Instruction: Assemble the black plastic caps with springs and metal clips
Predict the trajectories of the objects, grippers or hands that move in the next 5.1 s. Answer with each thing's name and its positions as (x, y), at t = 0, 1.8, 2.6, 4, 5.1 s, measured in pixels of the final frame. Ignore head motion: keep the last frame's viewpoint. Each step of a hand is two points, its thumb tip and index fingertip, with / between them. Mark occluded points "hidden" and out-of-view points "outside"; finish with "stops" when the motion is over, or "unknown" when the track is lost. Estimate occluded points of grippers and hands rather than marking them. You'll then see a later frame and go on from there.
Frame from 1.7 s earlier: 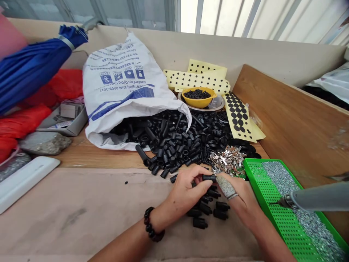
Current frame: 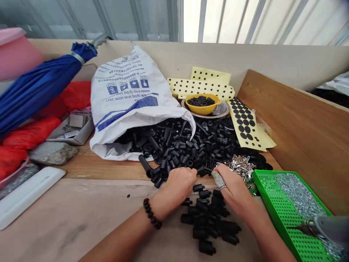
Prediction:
black plastic cap: hidden (210, 189) (205, 194) (202, 194) (198, 188)
left hand: (193, 176)/(193, 179) (204, 193)/(213, 190) (206, 194)/(212, 193) (198, 196)/(204, 191) (194, 170)/(195, 167)
right hand: (219, 176)/(214, 179) (216, 191)/(215, 204) (217, 204)/(210, 210) (218, 190)/(213, 193) (216, 171)/(207, 166)

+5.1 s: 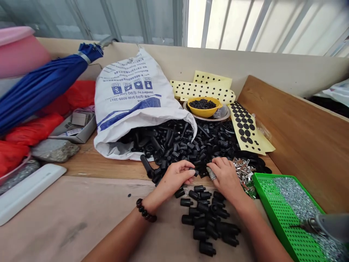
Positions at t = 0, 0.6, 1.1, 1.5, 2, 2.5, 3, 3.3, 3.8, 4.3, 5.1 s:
black plastic cap: (194, 172) (205, 180) (210, 190) (209, 194) (210, 192) (208, 191) (209, 199) (210, 200) (209, 198) (207, 199) (208, 205)
left hand: (196, 171)/(196, 168) (205, 178)/(205, 177) (211, 187)/(212, 187) (212, 196)/(214, 193) (211, 189)/(209, 189) (210, 194)/(212, 193) (210, 192)/(211, 195) (212, 194)/(212, 196) (213, 198)/(213, 196) (208, 200)/(214, 193) (207, 208)/(216, 200)
right hand: (216, 173)/(208, 168) (225, 186)/(214, 179) (222, 194)/(211, 193) (218, 197)/(218, 213) (219, 200)/(212, 206) (219, 202)/(216, 212) (219, 208)/(211, 211) (218, 206)/(211, 212) (218, 202)/(213, 211) (219, 206)/(210, 207) (219, 206)/(218, 218)

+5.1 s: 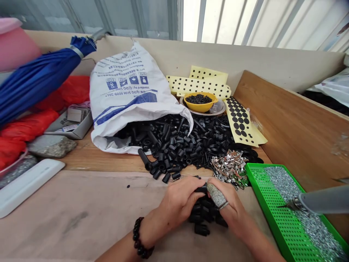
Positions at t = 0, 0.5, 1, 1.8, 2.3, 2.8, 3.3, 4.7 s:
black plastic cap: (201, 190) (199, 190) (201, 190) (201, 189) (190, 181) (183, 190) (183, 190) hidden
black plastic cap: hidden hidden hidden hidden hidden (176, 183) (177, 183) (200, 182)
left hand: (201, 193)/(209, 186) (203, 192)/(206, 193) (205, 193)/(207, 193) (203, 192)/(208, 194) (192, 186)/(199, 183) (176, 200)/(182, 199) (173, 185)/(178, 184) (202, 185)/(207, 179)
right hand: (211, 191)/(210, 201) (211, 199)/(205, 202) (212, 195)/(211, 207) (211, 196)/(209, 205) (209, 183)/(200, 182) (207, 170)/(202, 170) (206, 170)/(200, 171) (213, 187)/(207, 192)

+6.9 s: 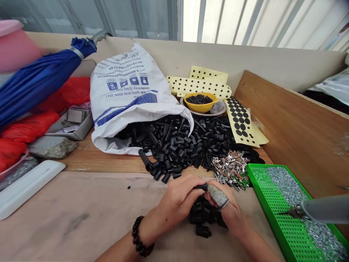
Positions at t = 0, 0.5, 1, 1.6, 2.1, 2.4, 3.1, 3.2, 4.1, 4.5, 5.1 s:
black plastic cap: (201, 187) (198, 186) (196, 180) (190, 190) hidden hidden hidden hidden hidden hidden hidden
black plastic cap: hidden hidden hidden hidden hidden hidden (197, 163) (197, 163) (202, 175) (202, 178) (202, 181)
left hand: (202, 190)/(209, 186) (198, 187)/(205, 183) (199, 183)/(204, 181) (192, 193)/(197, 192) (186, 179)/(191, 180) (188, 169)/(192, 169) (198, 164)/(201, 162) (198, 165)/(202, 163) (203, 177)/(209, 173) (203, 179)/(210, 174) (204, 182)/(210, 179)
right hand: (208, 190)/(212, 202) (208, 193)/(204, 199) (206, 190)/(200, 194) (212, 172)/(203, 170) (208, 167)/(199, 165) (211, 165)/(201, 159) (214, 174)/(200, 161) (213, 172)/(202, 165) (208, 179)/(206, 189) (208, 180)/(209, 193) (211, 184)/(204, 192)

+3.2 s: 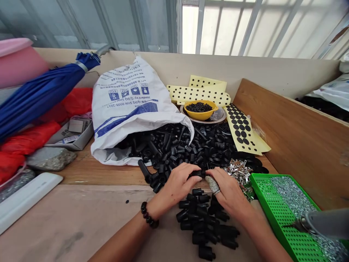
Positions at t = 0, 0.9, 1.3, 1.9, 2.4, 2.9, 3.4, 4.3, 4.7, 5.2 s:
black plastic cap: (198, 173) (204, 187) (204, 191) (204, 194) (207, 199) (198, 192) (198, 192) hidden hidden hidden
black plastic cap: hidden hidden hidden hidden hidden hidden hidden (201, 167) (202, 169) (206, 177)
left hand: (200, 177)/(203, 174) (205, 191)/(211, 186) (205, 193)/(212, 187) (206, 196)/(213, 192) (209, 202)/(214, 199) (193, 177)/(197, 177) (194, 177)/(194, 178) (206, 171)/(203, 167) (206, 172)/(205, 171) (210, 182)/(211, 178)
right hand: (216, 184)/(204, 176) (210, 192)/(209, 203) (211, 194)/(212, 208) (213, 199)/(207, 207) (228, 189)/(218, 189) (215, 178)/(210, 175) (210, 178)/(206, 176) (218, 184)/(208, 183) (218, 182)/(207, 173) (222, 184)/(213, 177)

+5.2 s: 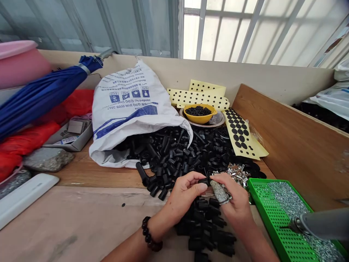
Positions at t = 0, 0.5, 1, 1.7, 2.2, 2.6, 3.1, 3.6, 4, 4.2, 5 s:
black plastic cap: (203, 181) (204, 191) (206, 196) (204, 197) (208, 201) (203, 199) (202, 201) (203, 203) (205, 205) (205, 205) (199, 204)
left hand: (208, 187)/(209, 182) (206, 194)/(210, 190) (208, 199)/(213, 197) (206, 200)/(212, 200) (207, 205)/(210, 203) (206, 201)/(210, 199) (204, 206)/(207, 204) (204, 205)/(209, 203) (206, 208)/(210, 209) (206, 209)/(210, 208) (202, 207)/(206, 206)
right hand: (219, 189)/(210, 182) (216, 196)/(214, 205) (215, 200)/(215, 211) (214, 205)/(213, 217) (212, 202)/(219, 215) (213, 203)/(211, 213) (213, 207)/(215, 220) (213, 207)/(215, 219) (212, 206)/(215, 219) (211, 206)/(215, 220) (208, 211)/(211, 222)

